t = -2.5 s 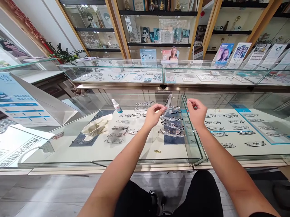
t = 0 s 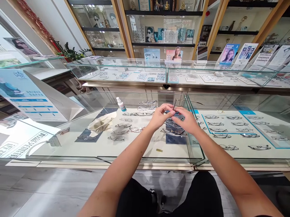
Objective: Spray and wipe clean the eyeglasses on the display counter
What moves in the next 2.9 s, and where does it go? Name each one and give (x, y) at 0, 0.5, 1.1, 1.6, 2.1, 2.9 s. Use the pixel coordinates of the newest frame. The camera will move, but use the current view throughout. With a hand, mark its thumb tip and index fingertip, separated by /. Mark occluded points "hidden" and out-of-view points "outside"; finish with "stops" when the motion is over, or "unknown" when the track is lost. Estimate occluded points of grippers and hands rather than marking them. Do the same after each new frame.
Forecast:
small white spray bottle: (121, 105) (121, 105) (119, 102) (117, 100) (159, 103) (165, 111)
left hand: (176, 112)/(172, 113) (147, 96)/(136, 93) unknown
right hand: (171, 117)/(171, 112) (177, 113)/(175, 109) (178, 113)/(176, 110) (178, 113)/(176, 110) (177, 112)/(174, 110) (174, 118)/(169, 118)

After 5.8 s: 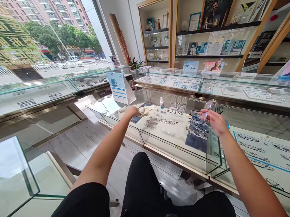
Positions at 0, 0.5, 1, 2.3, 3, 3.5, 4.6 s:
black half-rim eyeglasses: (207, 110) (206, 110) (206, 110) (207, 110) (209, 108) (212, 105) (218, 105)
beige cleaning cloth: (143, 112) (140, 109) (146, 109) (189, 112) (186, 106) (191, 103) (202, 108)
left hand: (141, 115)/(139, 113) (134, 101)/(135, 101) (147, 95)/(144, 91) (181, 105)/(183, 105) (184, 92)/(182, 95) (198, 90)/(195, 92) (203, 91)/(196, 95)
right hand: (206, 112)/(201, 111) (205, 112)/(200, 112) (205, 112)/(201, 111) (206, 111)/(201, 110) (208, 110)/(202, 109) (210, 108)/(204, 107) (219, 107)/(212, 105)

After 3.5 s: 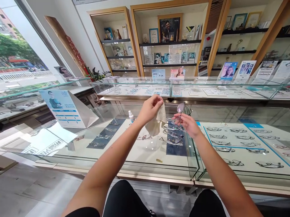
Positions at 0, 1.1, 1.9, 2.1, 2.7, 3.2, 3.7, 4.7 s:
black half-rim eyeglasses: (180, 113) (185, 113) (173, 120) stops
beige cleaning cloth: (156, 119) (168, 121) (173, 115) (173, 116) (175, 114) (174, 115) (175, 115) (172, 115)
left hand: (163, 101)/(162, 103) (169, 101)/(164, 105) (168, 111)/(166, 117) (167, 111)/(168, 117) (175, 116)/(171, 115) (176, 116)/(174, 118) (173, 115)/(176, 116) (176, 118)/(172, 116)
right hand: (179, 117)/(174, 116) (186, 114)/(180, 114) (172, 121)/(169, 125) (173, 121)/(169, 125) (174, 121)/(172, 125) (174, 122)/(171, 127) stops

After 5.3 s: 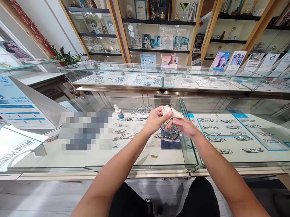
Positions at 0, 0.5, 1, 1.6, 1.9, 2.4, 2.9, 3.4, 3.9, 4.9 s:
black half-rim eyeglasses: (171, 118) (172, 118) (173, 117) (172, 118) (173, 117) (172, 118) (170, 121) (182, 110) (178, 110) (177, 108)
beige cleaning cloth: (171, 112) (171, 113) (170, 111) (170, 114) (170, 112) (169, 114) (167, 115) (168, 113) (176, 122) (176, 120)
left hand: (175, 114)/(172, 115) (168, 108)/(168, 115) (173, 117)/(172, 111) (168, 107)/(168, 116) (173, 118)/(171, 112) (169, 109)/(168, 116) (169, 107)/(166, 115) (167, 106)/(169, 110) (177, 115)/(181, 115) (182, 123)/(177, 120)
right hand: (171, 121)/(169, 128) (172, 119)/(170, 126) (174, 116)/(172, 123) (172, 118)/(170, 125) (174, 116)/(172, 123) (172, 118)/(171, 125) (170, 120)/(168, 127) (184, 108)/(180, 113) (179, 110)/(174, 115) (179, 110)/(175, 115)

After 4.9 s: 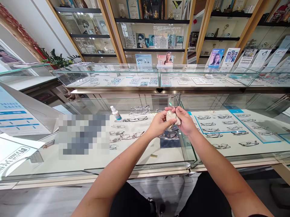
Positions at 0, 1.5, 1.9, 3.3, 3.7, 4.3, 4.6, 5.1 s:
black half-rim eyeglasses: (174, 107) (168, 104) (170, 104) (176, 100) (186, 95) (174, 103) (165, 106) (166, 110)
beige cleaning cloth: (173, 118) (165, 117) (168, 116) (135, 103) (154, 104) (166, 120) stops
left hand: (179, 121)/(174, 118) (165, 106)/(168, 114) (173, 117)/(172, 113) (134, 98)/(129, 98) (157, 102)/(151, 99) (164, 110)/(158, 98) (170, 115)/(162, 96) (170, 117)/(164, 102)
right hand: (176, 108)/(172, 113) (168, 106)/(168, 107) (170, 104)/(171, 106) (176, 100)/(177, 102) (187, 95)/(187, 97) (176, 101)/(178, 105) (170, 108)/(173, 112) (170, 113)/(173, 116)

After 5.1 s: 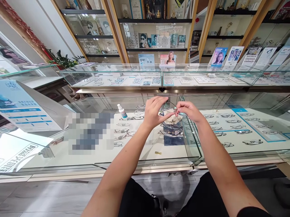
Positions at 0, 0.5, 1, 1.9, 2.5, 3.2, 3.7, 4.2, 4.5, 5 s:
black half-rim eyeglasses: (171, 107) (169, 101) (165, 59) (171, 66) (168, 64) (166, 63) (163, 61) (164, 62) (163, 61) (166, 61)
left hand: (175, 114)/(169, 100) (168, 105)/(154, 95) (162, 70)/(124, 44) (167, 80)/(130, 50) (166, 78)/(125, 47) (165, 76)/(127, 49) (163, 74)/(123, 44) (161, 74)/(126, 46) (162, 73)/(124, 46) (162, 75)/(130, 47)
right hand: (175, 109)/(178, 113) (193, 95)/(184, 99) (196, 71)/(202, 39) (177, 84)/(190, 57) (178, 78)/(188, 53) (180, 80)/(188, 42) (183, 80)/(192, 39) (188, 78)/(193, 42) (182, 76)/(190, 45) (185, 75)/(191, 49)

